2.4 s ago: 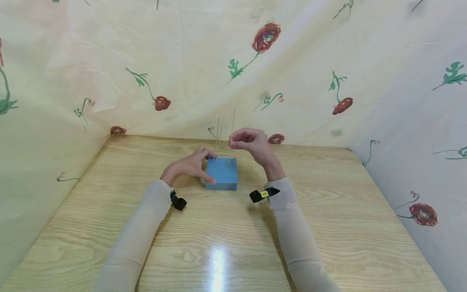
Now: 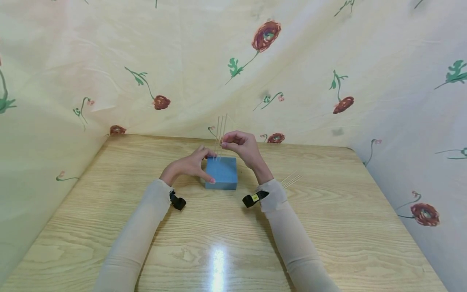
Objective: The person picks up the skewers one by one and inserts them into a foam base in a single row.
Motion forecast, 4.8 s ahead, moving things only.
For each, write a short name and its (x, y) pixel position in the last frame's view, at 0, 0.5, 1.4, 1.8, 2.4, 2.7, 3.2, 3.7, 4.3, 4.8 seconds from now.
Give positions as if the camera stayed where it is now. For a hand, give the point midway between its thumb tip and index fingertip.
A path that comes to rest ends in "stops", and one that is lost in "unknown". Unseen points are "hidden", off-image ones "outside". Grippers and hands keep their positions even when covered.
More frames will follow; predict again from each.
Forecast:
right hand: (230, 142) (230, 143) (229, 143) (229, 143) (230, 144) (230, 144) (229, 145) (231, 143) (237, 138) (253, 146)

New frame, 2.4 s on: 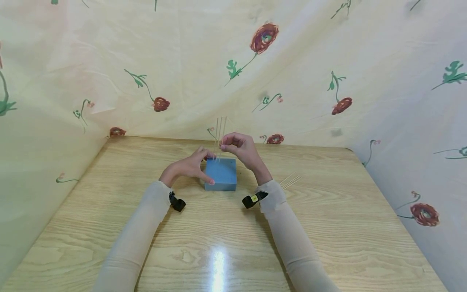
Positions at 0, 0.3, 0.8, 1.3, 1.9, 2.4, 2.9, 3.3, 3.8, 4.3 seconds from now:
right hand: (229, 145) (229, 145) (228, 146) (230, 144) (236, 139) (251, 147) (274, 165) (288, 180) (292, 190) (293, 190)

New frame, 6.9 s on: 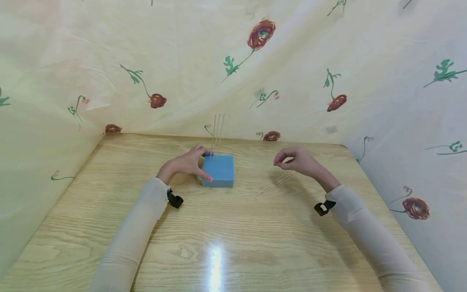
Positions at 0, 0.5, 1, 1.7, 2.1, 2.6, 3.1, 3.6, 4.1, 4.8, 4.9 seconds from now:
thin wooden skewer: (269, 159) (264, 146) (259, 130) (248, 122) (240, 117) (233, 120) (227, 127) (228, 129) stops
right hand: (283, 164) (276, 154) (268, 144) (252, 137) (243, 134) (237, 137) (233, 140) stops

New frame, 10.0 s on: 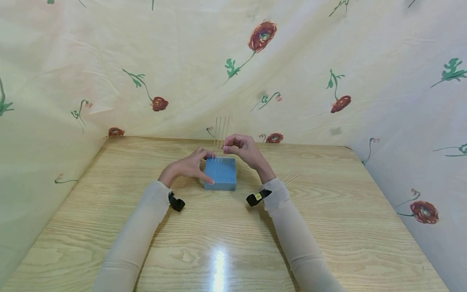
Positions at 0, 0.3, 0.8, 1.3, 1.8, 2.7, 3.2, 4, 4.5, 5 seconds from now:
right hand: (231, 148) (231, 148) (231, 148) (233, 147) (242, 145) (274, 168) (285, 180) (290, 188) (292, 187) (295, 189)

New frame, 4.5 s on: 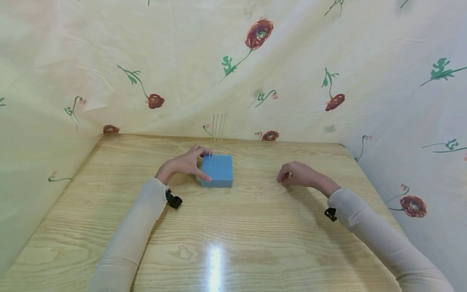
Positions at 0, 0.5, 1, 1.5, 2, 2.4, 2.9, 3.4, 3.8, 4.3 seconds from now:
thin wooden skewer: (272, 183) (273, 183) (273, 183) (272, 184) (272, 185) (272, 185) (271, 182) (271, 172) (268, 158) (268, 146)
right hand: (288, 183) (291, 186) (292, 187) (292, 187) (293, 188) (293, 189) (291, 183) (287, 173) (283, 165) (280, 156)

